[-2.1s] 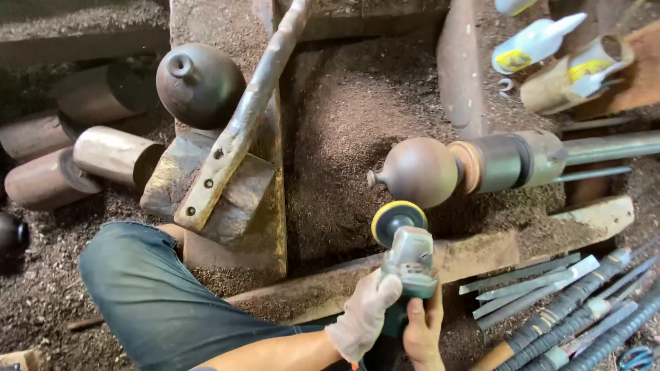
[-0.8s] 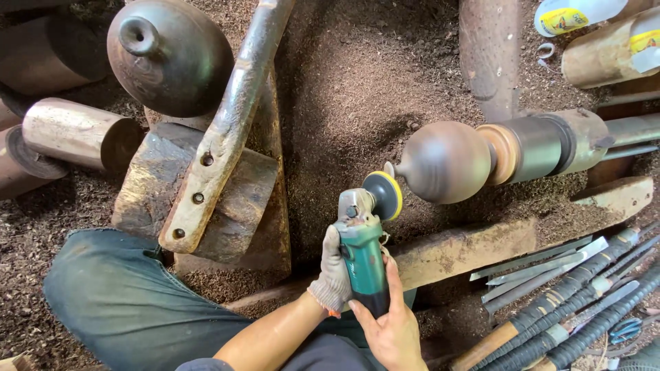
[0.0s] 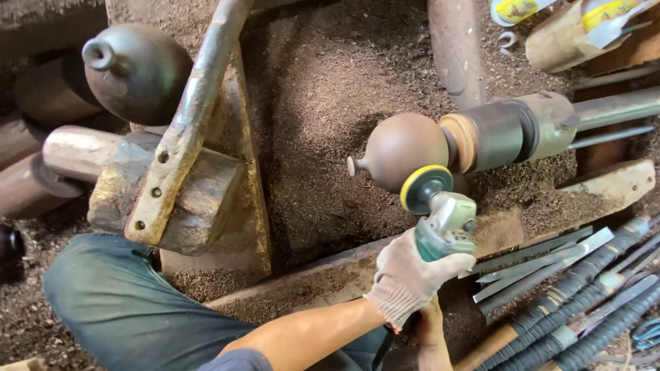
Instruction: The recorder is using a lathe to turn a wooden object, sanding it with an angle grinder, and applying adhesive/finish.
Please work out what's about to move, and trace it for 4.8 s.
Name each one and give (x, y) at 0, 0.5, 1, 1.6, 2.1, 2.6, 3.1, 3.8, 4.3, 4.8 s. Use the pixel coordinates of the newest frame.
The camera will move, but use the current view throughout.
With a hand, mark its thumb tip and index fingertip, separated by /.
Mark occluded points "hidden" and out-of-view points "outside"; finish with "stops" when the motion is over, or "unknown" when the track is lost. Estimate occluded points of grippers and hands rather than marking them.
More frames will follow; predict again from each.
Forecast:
green angle grinder with yellow sanding disc: (438, 237) (409, 246) (379, 246) (357, 238) (353, 232) (351, 230) (352, 230) (364, 238) (358, 232) (358, 227)
left hand: (467, 263)/(441, 249) (422, 258)/(418, 242) (368, 251)/(386, 240) (327, 236)/(364, 228) (323, 229)/(361, 221) (322, 231)/(362, 225) (322, 230)/(362, 223) (337, 241)/(369, 224) (330, 234)/(361, 218) (329, 232)/(361, 214)
right hand: (419, 297)/(413, 276) (393, 305)/(407, 274) (370, 304)/(395, 270) (350, 298)/(389, 262) (347, 293)/(386, 255) (349, 290)/(385, 252) (348, 290)/(384, 252) (357, 300)/(396, 265) (356, 292)/(392, 253) (358, 287)/(390, 245)

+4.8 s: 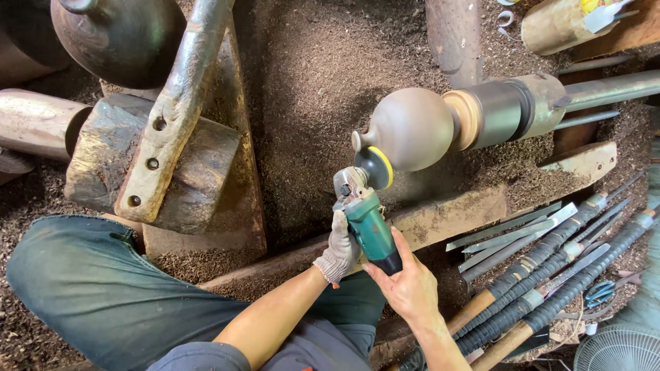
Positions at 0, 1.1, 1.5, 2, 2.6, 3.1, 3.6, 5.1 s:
green angle grinder with yellow sanding disc: (364, 208) (369, 214) (367, 214) (380, 213) (390, 216) (403, 217) (418, 226) (416, 206)
left hand: (336, 213)/(365, 196) (343, 221)/(367, 202) (343, 219)/(362, 203) (367, 219)/(377, 201) (401, 226)/(405, 215) (430, 223)/(425, 213) (448, 245)/(443, 229) (470, 217)/(430, 204)
right hand: (366, 267)/(397, 226) (371, 270)/(401, 231) (371, 273)/(398, 233) (383, 271)/(408, 230) (390, 273)/(415, 226) (399, 269)/(412, 230) (402, 274)/(430, 238) (419, 231)/(392, 226)

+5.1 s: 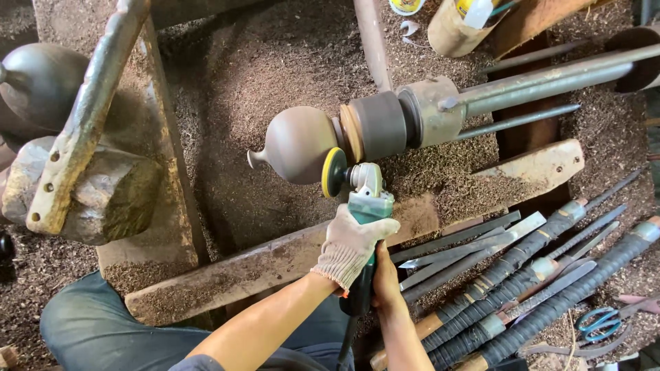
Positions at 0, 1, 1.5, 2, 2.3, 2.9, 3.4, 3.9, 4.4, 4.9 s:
green angle grinder with yellow sanding disc: (367, 216) (361, 214) (350, 219) (342, 223) (338, 221) (339, 223) (364, 217) (366, 212) (366, 210) (375, 206)
left hand: (393, 227)/(364, 214) (380, 227)/(367, 205) (363, 236)/(359, 210) (350, 242)/(349, 214) (343, 244)/(352, 221) (345, 246)/(352, 219) (387, 227)/(367, 209) (387, 222)/(368, 201) (384, 221)/(370, 200) (398, 220)/(359, 194)
right hand: (384, 243)/(363, 238) (371, 246)/(363, 229) (356, 252)/(362, 227) (341, 261)/(361, 227) (334, 262)/(358, 227) (334, 269)/(371, 227) (370, 255)/(379, 233) (373, 249)/(376, 229) (368, 248)/(380, 225) (390, 242)/(372, 236)

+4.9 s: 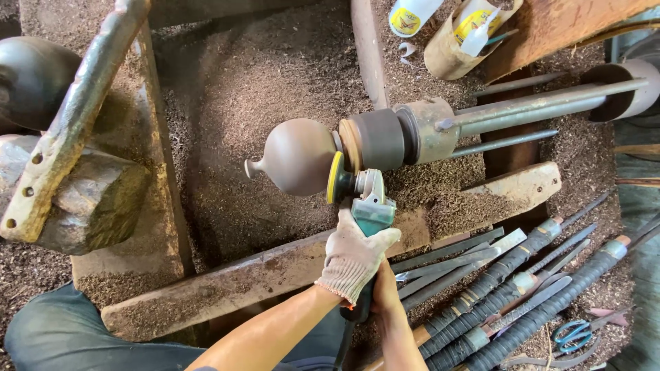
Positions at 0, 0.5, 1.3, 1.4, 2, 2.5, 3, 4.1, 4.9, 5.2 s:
green angle grinder with yellow sanding disc: (369, 218) (361, 222) (356, 224) (355, 225) (339, 229) (330, 231) (329, 231) (368, 218) (369, 225) (364, 228)
left hand: (395, 234)/(355, 206) (383, 237)/(360, 211) (374, 244)/(358, 213) (372, 244)/(359, 214) (344, 251)/(344, 215) (324, 253)/(344, 227) (326, 254)/(342, 226) (391, 234)/(364, 215) (384, 241)/(367, 214) (370, 248)/(362, 210)
right hand: (382, 254)/(364, 247) (365, 257)/(366, 238) (357, 264)/(364, 239) (355, 264)/(363, 237) (332, 272)/(360, 233) (322, 278)/(362, 235) (324, 279)/(361, 234) (373, 255)/(373, 235) (369, 260)/(373, 237) (359, 266)/(374, 238)

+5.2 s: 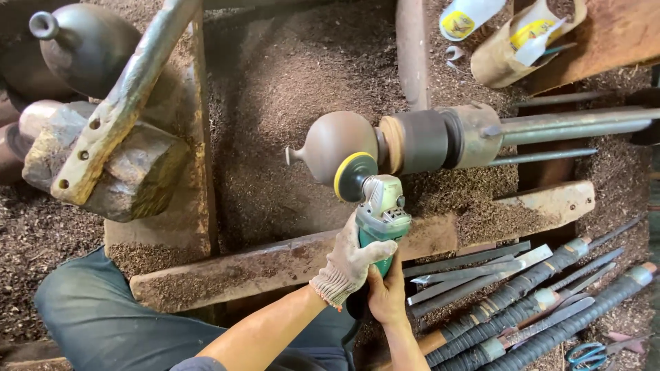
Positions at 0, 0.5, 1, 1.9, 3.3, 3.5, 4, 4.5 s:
green angle grinder with yellow sanding disc: (381, 227) (371, 230) (399, 243) (368, 243) (306, 225) stops
left hand: (391, 246)/(382, 209) (371, 252)/(372, 212) (393, 253)/(397, 241) (340, 239)/(363, 227) (269, 213)/(316, 210) (267, 211)/(314, 208) (266, 212)/(311, 201) (268, 214)/(311, 202)
right hand: (369, 264)/(385, 238) (357, 268)/(379, 243) (397, 308)/(381, 282) (373, 300)/(380, 283) (304, 278)/(339, 266) (301, 275)/(339, 264) (301, 274)/(342, 256) (304, 279)/(345, 255)

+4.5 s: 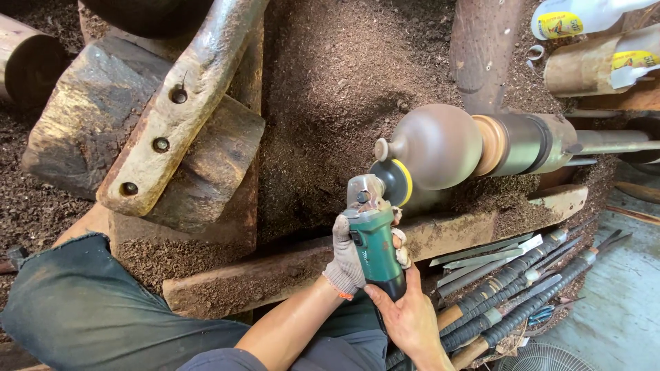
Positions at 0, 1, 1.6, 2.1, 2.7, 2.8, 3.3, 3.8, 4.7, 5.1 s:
green angle grinder with yellow sanding disc: (372, 229) (374, 230) (381, 235) (395, 238) (409, 241) (414, 242) (415, 231) (432, 223) (426, 228) (410, 225)
left hand: (339, 218)/(388, 207) (342, 220)/(389, 208) (350, 229)/(398, 216) (376, 241)/(420, 225) (435, 253)/(436, 234) (449, 254)/(448, 234) (492, 250)/(473, 230) (504, 250)/(454, 221) (486, 260)/(450, 223) (457, 255)/(442, 222)
right hand: (368, 286)/(401, 257) (373, 287)/(400, 262) (380, 296)/(409, 258) (392, 299)/(416, 259) (409, 294)/(404, 260) (412, 292)/(399, 260) (394, 268)/(372, 259) (412, 256)/(364, 252) (413, 264)/(366, 251) (395, 260)/(363, 251)

